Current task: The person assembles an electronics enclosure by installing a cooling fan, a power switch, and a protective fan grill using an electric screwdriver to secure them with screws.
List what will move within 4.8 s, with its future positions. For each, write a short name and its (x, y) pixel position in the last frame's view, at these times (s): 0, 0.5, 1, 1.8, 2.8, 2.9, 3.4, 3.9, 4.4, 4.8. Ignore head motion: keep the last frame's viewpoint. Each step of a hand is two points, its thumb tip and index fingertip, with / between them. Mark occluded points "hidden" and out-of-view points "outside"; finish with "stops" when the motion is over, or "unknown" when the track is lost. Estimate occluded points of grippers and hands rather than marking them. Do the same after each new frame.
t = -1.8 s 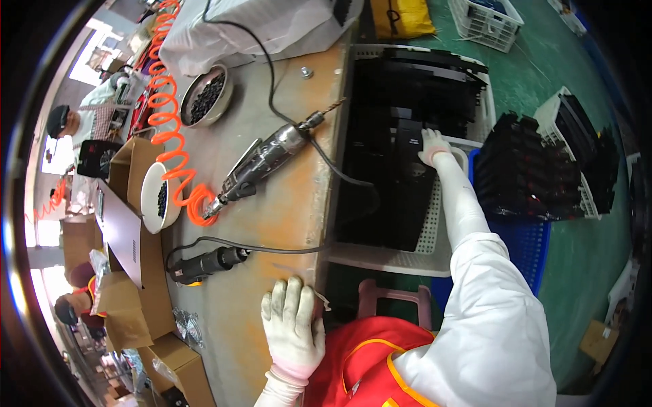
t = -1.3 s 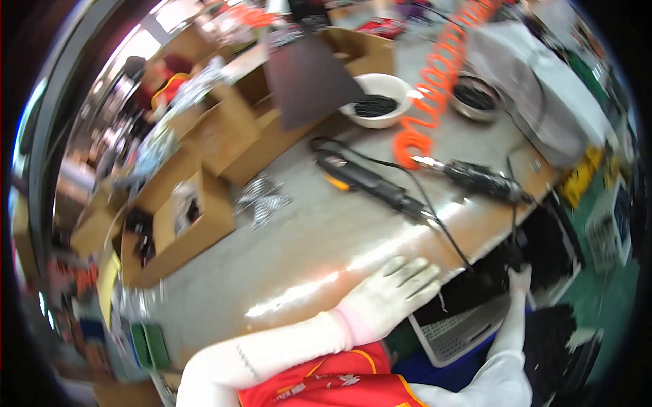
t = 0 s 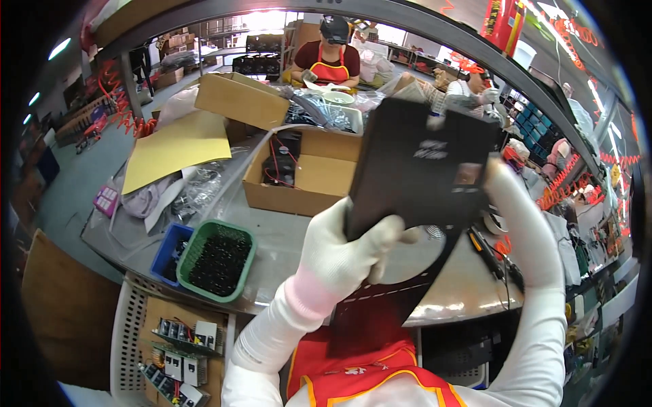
long black metal enclosure panel: (407, 219) (308, 241) (287, 256) (287, 256) (416, 252) (425, 253) (435, 266) (418, 262) (418, 267) (423, 265)
red rocker power switch: hidden hidden hidden hidden (483, 162) (491, 169) (491, 184) (457, 179) (447, 188) (437, 189)
row of black cooling fans: (282, 159) (268, 160) (281, 171) (301, 188) stops
left hand: (408, 217)/(400, 217) (284, 252)/(288, 245) (292, 237)/(295, 232) (300, 242)/(302, 240) (374, 168)/(370, 134) (377, 163)/(376, 120) (406, 165)/(416, 140) (402, 169)/(425, 132) (406, 180)/(410, 144) (402, 182)/(403, 144)
right hand: (479, 137)/(463, 131) (272, 160)/(277, 141) (298, 175)/(280, 154) (410, 193)/(403, 191) (470, 170)/(464, 154) (474, 177)/(469, 156) (462, 194)/(463, 169) (433, 188)/(437, 167) (431, 191)/(444, 165) (414, 187)/(420, 169)

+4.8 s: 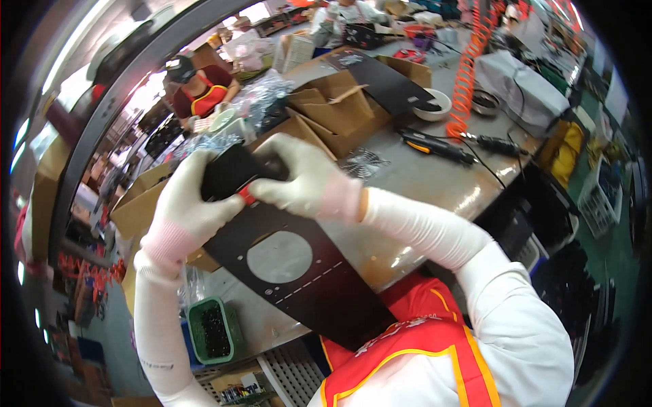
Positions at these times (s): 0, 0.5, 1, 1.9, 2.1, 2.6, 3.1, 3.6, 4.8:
long black metal enclosure panel: (301, 265) (295, 266) (265, 279) (289, 253) stops
red rocker power switch: (247, 194) (249, 193) (234, 192) (256, 184) stops
black cooling fan with red wire: hidden hidden hidden (267, 199) (267, 196) (269, 121) (320, 191) (316, 186) (311, 215)
left hand: (237, 200)/(221, 163) (223, 202)/(203, 156) (225, 205)/(171, 172) (262, 284)/(253, 272) (274, 280)/(268, 271) (270, 260)/(270, 251) (282, 236)/(283, 222) (300, 208)/(308, 183) (274, 229)/(291, 223)
right hand: (257, 189)/(259, 162) (275, 164)/(267, 165) (236, 192)/(232, 163) (280, 195)/(262, 188) (285, 202)/(264, 187) (301, 117)/(282, 124) (334, 177)/(312, 173) (348, 176)/(328, 168) (310, 179)/(314, 199)

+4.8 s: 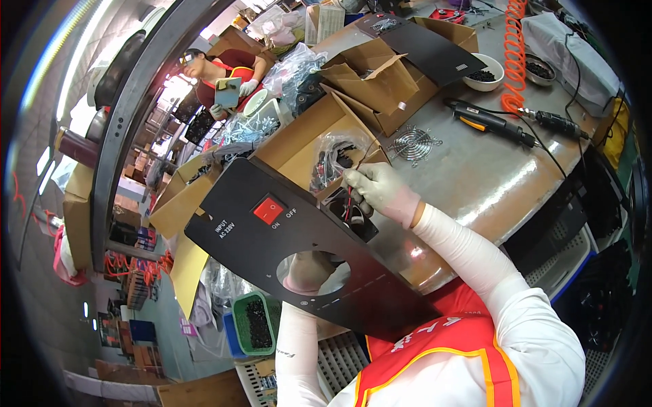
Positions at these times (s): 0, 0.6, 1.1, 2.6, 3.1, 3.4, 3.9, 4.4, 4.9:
long black metal enclosure panel: (321, 273) (321, 273) (321, 273) (323, 285) (320, 308) (314, 293) (371, 259) (378, 265) (378, 268)
red rocker power switch: (268, 211) (268, 211) (268, 211) (268, 212) (227, 226) (136, 280) (286, 283) (293, 287) (294, 291)
black cooling fan with red wire: (349, 214) (344, 212) (334, 238) (320, 270) (305, 287) (269, 285) (338, 270) (349, 276) (350, 280)
left hand: (309, 232)/(329, 222) (352, 253)/(342, 241) (308, 244)/(321, 235) (264, 298)/(287, 247) (256, 319)/(280, 259) (260, 329)/(255, 277) (344, 296)/(335, 285) (340, 311)/(346, 297) (339, 318)/(351, 305)
right hand: (346, 172)/(353, 193) (338, 215)/(327, 201) (352, 185)/(340, 199) (355, 259)/(327, 218) (337, 273)/(334, 231) (265, 267)/(252, 214) (338, 250)/(330, 239) (347, 254)/(340, 247) (344, 257)/(339, 246)

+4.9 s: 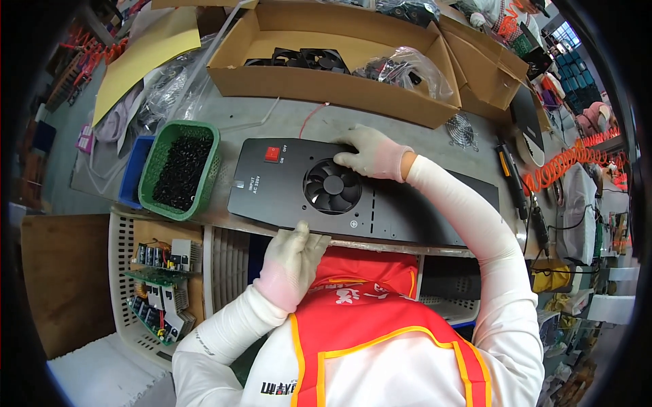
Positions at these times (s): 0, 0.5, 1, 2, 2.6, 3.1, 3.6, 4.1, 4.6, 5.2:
round wire fan grill: (461, 130) (461, 130) (461, 130) (461, 130) (461, 130) (461, 130) (459, 132) (457, 128) (490, 149) (357, 185)
left hand: (301, 220)/(315, 213) (329, 258)/(342, 222) (331, 240)/(337, 213) (331, 247)/(338, 218) (329, 237)/(343, 214) (330, 237)/(343, 218) (328, 237)/(342, 221) (332, 239)/(343, 215) (309, 231)/(312, 202) (326, 185)/(334, 182)
right hand: (338, 158)/(333, 144) (459, 159)/(470, 135) (496, 214)/(502, 212) (494, 193)/(503, 192) (385, 148)/(385, 131) (380, 148)/(383, 142) (465, 151)/(466, 129) (465, 141)/(463, 131) (502, 152)/(499, 144) (396, 183)/(386, 174)

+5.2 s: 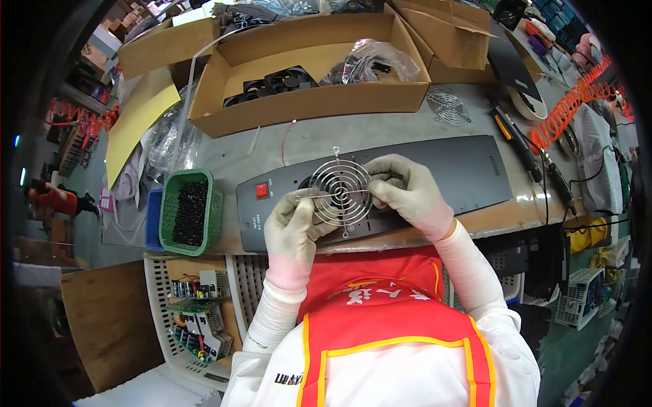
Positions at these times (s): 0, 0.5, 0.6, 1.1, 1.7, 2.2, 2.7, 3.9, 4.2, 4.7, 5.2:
round wire fan grill: (339, 192) (322, 196) stops
black electric screwdriver with orange trigger: (517, 142) (517, 142) (517, 142) (517, 142) (517, 142) (515, 138) (535, 146) (516, 182) (530, 186) (543, 192) (530, 191)
left hand: (308, 199)/(318, 195) (316, 240)/(300, 213) (328, 251)/(315, 214) (330, 251)/(322, 216) (328, 249)/(324, 215) (318, 250)/(319, 219) (328, 248)/(325, 215) (330, 250)/(325, 214) (284, 248)/(267, 225) (207, 221)/(202, 198) (174, 193)/(177, 197)
right hand: (375, 181)/(366, 174) (345, 172)/(337, 170) (343, 171)/(336, 170) (351, 164)/(340, 166) (463, 133)/(456, 127) (524, 154)/(530, 146) (535, 137)/(528, 142) (529, 179)/(519, 112) (544, 187)/(545, 124) (553, 192)/(552, 139) (552, 192)/(549, 127)

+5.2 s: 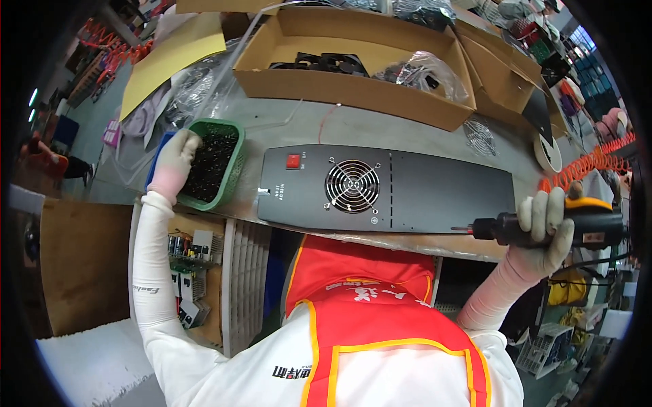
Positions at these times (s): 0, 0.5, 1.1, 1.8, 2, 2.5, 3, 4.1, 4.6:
black electric screwdriver with orange trigger: (548, 226) (540, 211) (505, 206) (509, 202) (507, 202) (505, 221) (539, 207) (480, 152) (440, 151)
small black screw: hidden (188, 137) (394, 235) (400, 237) (399, 238) (401, 240) (439, 211) (400, 179) (370, 188)
left hand: (195, 140)/(196, 145) (180, 133)/(189, 129) (385, 214)/(398, 238) (397, 236)/(398, 237) (396, 242)/(397, 237) (399, 238)/(402, 249) (367, 230)/(364, 181) (357, 214)/(357, 181) (358, 215)/(357, 181)
right hand: (567, 230)/(574, 179) (561, 207)/(564, 155) (531, 210)/(532, 145) (531, 212)/(532, 148) (529, 209)/(526, 147) (529, 265)/(527, 162) (565, 211)/(568, 156) (498, 152)/(494, 95) (430, 168)/(440, 111)

